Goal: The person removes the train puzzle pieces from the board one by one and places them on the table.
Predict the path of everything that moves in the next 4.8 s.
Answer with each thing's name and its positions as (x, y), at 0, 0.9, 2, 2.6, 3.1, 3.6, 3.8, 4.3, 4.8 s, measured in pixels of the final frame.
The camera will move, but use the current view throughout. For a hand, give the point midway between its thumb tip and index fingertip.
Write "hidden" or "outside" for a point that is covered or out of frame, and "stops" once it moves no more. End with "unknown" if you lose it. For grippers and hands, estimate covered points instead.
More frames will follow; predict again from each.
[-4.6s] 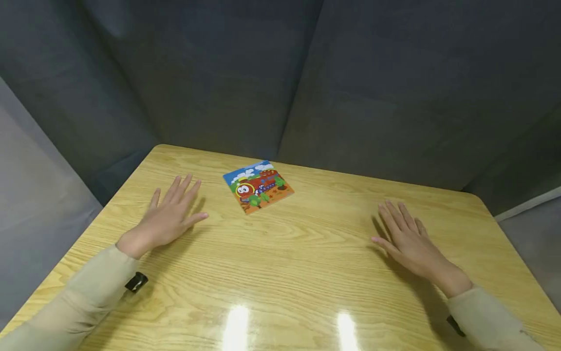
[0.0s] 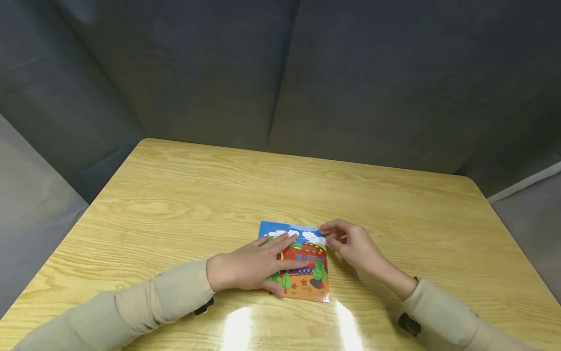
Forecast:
puzzle piece with cloud and red roof: (315, 239) (312, 238) (352, 230) (404, 236) (416, 243) stops
right hand: (331, 234) (325, 230) (359, 225) (409, 230) (420, 237) (418, 233) (398, 226) (330, 229) (317, 227)

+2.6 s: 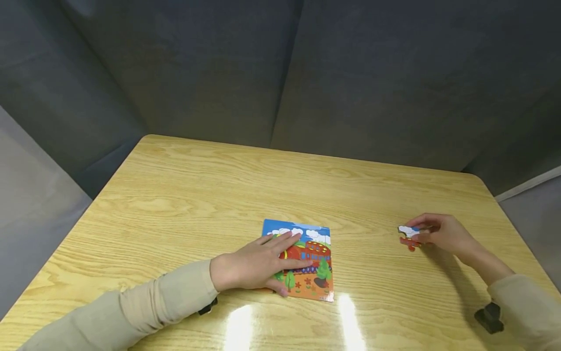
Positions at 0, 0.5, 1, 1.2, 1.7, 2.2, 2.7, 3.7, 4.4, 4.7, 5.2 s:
puzzle piece with cloud and red roof: (409, 236) (422, 243) stops
puzzle piece with cloud and blue sky: (297, 232) (297, 232) (297, 232) (297, 232) (297, 232) (297, 234) (296, 240) (367, 230) (395, 236) stops
right hand: (414, 229) (426, 237) (424, 233) (403, 225) (333, 228) (321, 226) (307, 234) (374, 224) (402, 231) (402, 232) (381, 225)

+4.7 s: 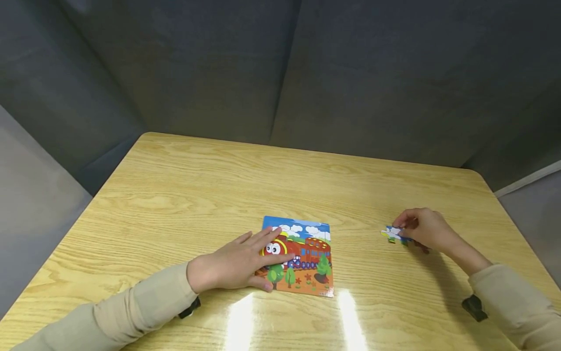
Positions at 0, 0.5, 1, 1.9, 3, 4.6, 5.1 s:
puzzle piece with sky and train chimney: (275, 225) (275, 225) (275, 225) (280, 229) (312, 221) (367, 228) (367, 227)
right hand: (401, 229) (380, 222) (311, 225) (298, 222) (322, 217) (374, 224) (364, 225)

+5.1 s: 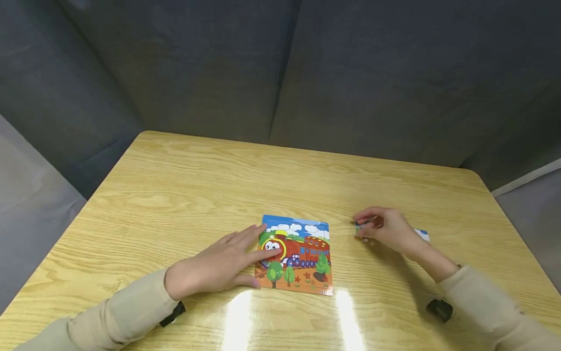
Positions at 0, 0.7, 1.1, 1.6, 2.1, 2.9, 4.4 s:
puzzle piece with red carriage windows: (316, 252) (316, 252) (315, 250) (315, 252) (346, 251) (427, 265) (427, 267)
left hand: (280, 266) (308, 278) stops
right hand: (362, 224) (325, 240) (321, 241) (320, 248) (347, 243) (428, 257) (336, 244)

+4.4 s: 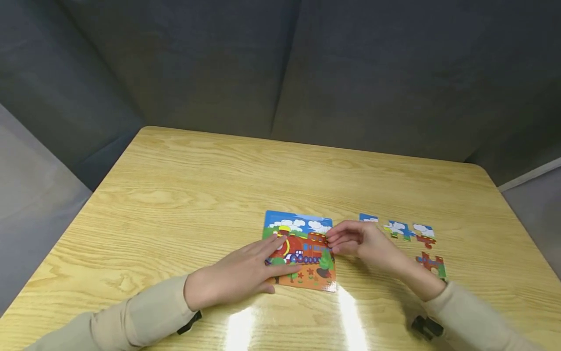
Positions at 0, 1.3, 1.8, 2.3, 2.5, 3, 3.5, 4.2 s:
puzzle piece with red boiler and wheels: (297, 246) (295, 246) (292, 246) (296, 245) (316, 244) (378, 244) (401, 255) (401, 259)
right hand: (338, 240) (306, 239) (303, 243) (312, 237) (330, 232) (387, 230) (407, 242) (408, 247)

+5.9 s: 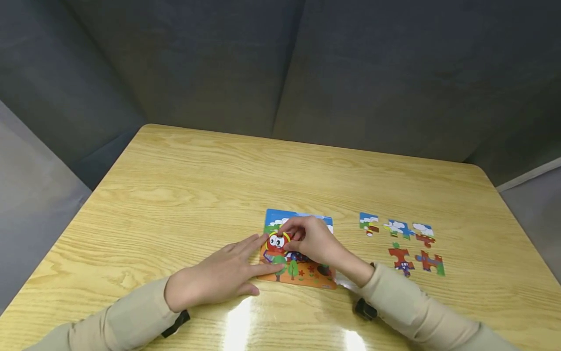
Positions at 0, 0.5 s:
right hand: (289, 240) (300, 235)

